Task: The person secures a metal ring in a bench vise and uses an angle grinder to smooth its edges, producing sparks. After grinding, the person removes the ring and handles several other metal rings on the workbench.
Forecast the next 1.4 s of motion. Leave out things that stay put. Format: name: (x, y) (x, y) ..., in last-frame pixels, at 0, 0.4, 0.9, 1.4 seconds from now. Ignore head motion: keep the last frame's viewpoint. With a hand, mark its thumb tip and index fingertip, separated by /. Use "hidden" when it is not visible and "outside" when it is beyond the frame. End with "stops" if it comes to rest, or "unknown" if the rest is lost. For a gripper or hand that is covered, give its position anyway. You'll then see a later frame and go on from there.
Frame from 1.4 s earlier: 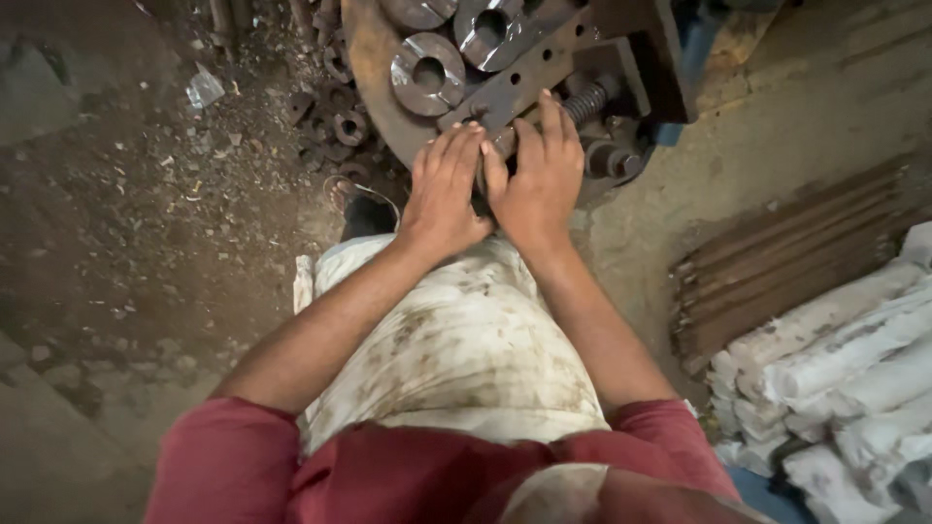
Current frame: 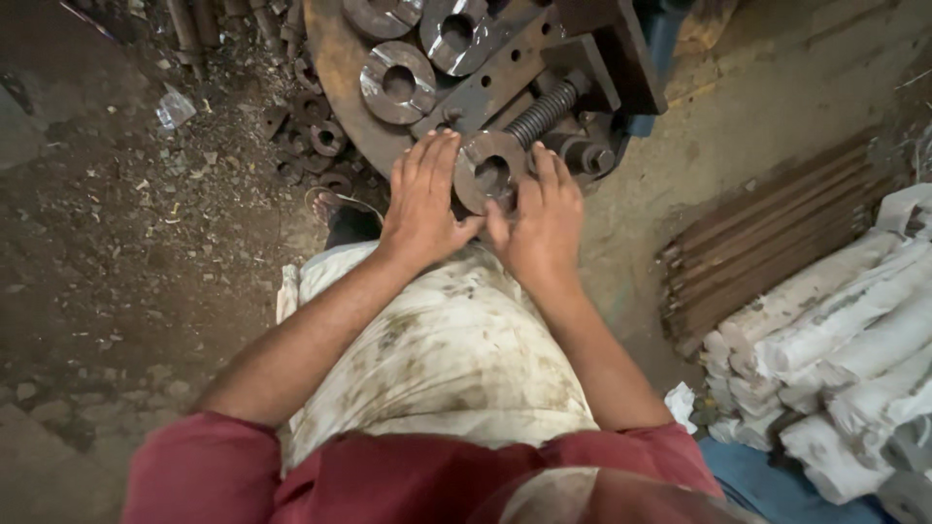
left hand: (481, 217)/(453, 127) (489, 217)/(456, 124) (489, 219)/(446, 127) (486, 197)/(436, 123)
right hand: (490, 210)/(520, 176) (500, 208)/(530, 184) (551, 268)/(573, 247) (613, 281)/(629, 266)

